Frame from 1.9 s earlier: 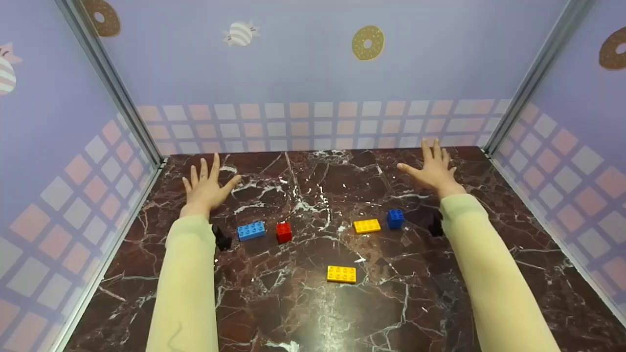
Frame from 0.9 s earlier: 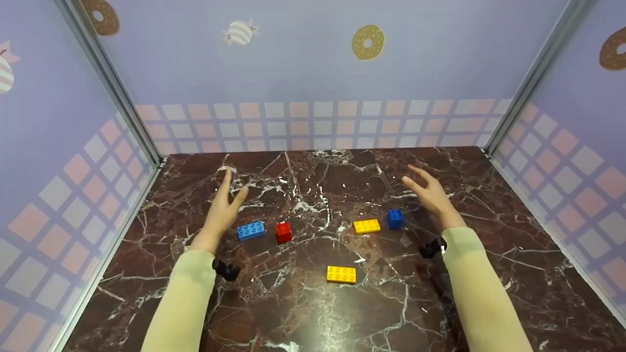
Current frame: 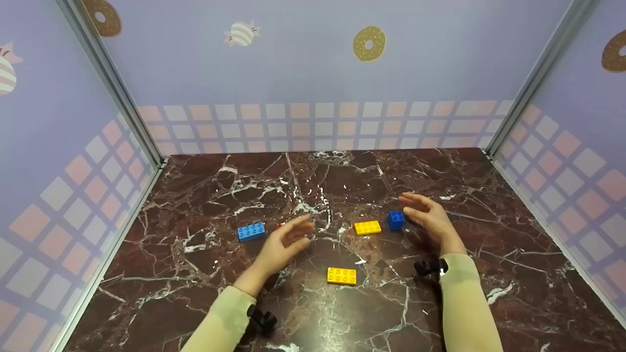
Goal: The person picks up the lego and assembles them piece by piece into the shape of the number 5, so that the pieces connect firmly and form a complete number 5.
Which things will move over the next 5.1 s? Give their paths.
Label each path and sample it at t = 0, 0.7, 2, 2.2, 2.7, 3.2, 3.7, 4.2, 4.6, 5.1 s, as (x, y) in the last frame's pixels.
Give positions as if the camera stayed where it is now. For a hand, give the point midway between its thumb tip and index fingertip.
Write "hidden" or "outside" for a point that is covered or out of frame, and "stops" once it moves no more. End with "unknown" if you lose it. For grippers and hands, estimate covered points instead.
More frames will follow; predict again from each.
yellow flat lego plate: (341, 276) (341, 276) (338, 268) (336, 264) (333, 259) stops
dark blue square lego brick: (396, 220) (396, 220) (396, 220) (396, 220) (397, 220) (394, 221) (387, 220) (375, 224) (360, 229) (345, 244)
left hand: (306, 224) (329, 258) (327, 262) (325, 257) stops
right hand: (399, 197) (395, 206) (394, 211) (394, 211) (394, 212) (393, 213) (386, 213) (374, 217) (360, 224) (344, 238)

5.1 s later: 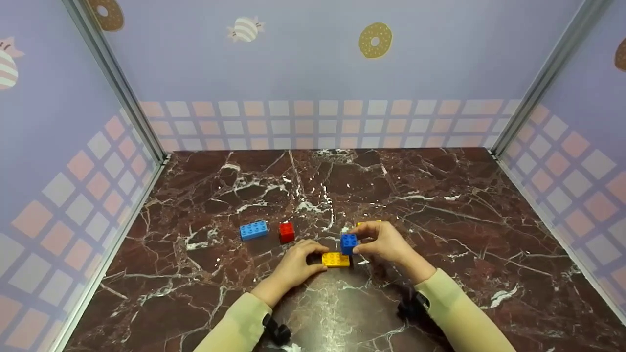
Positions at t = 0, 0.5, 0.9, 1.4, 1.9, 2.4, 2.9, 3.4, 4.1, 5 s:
right hand: (348, 238) (342, 246) stops

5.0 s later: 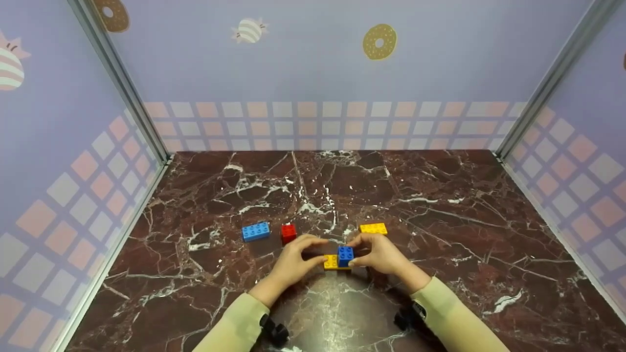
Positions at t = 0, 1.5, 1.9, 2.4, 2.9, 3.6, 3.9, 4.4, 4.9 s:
light blue long lego brick: (255, 231) (255, 231) (255, 231) (255, 231) (256, 231) (257, 226) (264, 221) (280, 221) (301, 229)
left hand: (324, 246) (257, 213) (251, 217) (251, 225) (250, 227) (252, 222) (259, 217) (274, 217) (295, 226)

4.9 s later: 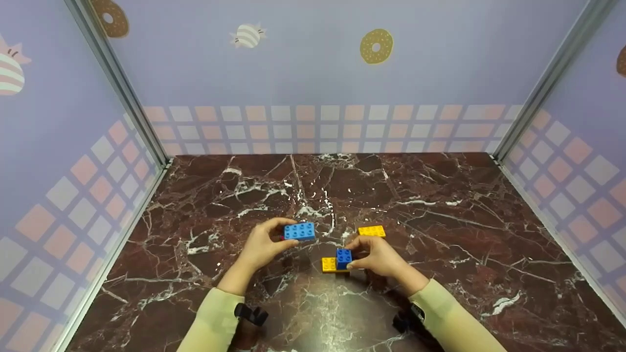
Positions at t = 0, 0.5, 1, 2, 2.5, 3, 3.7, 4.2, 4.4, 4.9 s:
light blue long lego brick: (299, 232) (313, 237) (324, 245) (337, 251) stops
left hand: (293, 229) (307, 235) (319, 242) (331, 248) stops

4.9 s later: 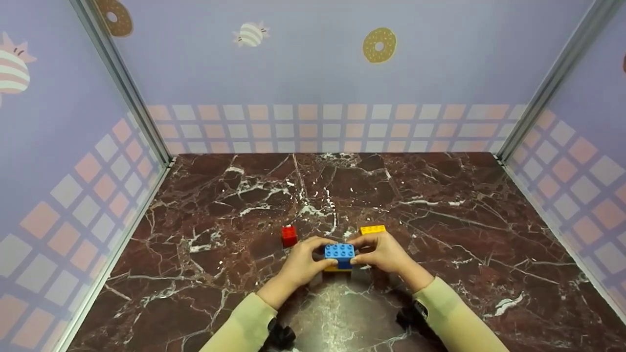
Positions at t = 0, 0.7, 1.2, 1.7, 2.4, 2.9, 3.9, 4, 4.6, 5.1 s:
left hand: (334, 248) (332, 247) (332, 247) (332, 246) (332, 245) (329, 246) (311, 228) (307, 225) (287, 216) (287, 223)

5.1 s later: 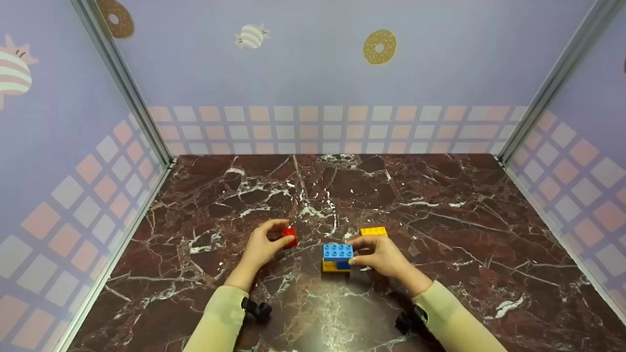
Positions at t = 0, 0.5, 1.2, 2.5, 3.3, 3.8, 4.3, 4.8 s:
red square lego brick: (290, 237) (290, 236) (289, 236) (312, 233) (327, 239) (329, 243) stops
left hand: (288, 225) (288, 229) (287, 231) (310, 229) (324, 234) (327, 238) stops

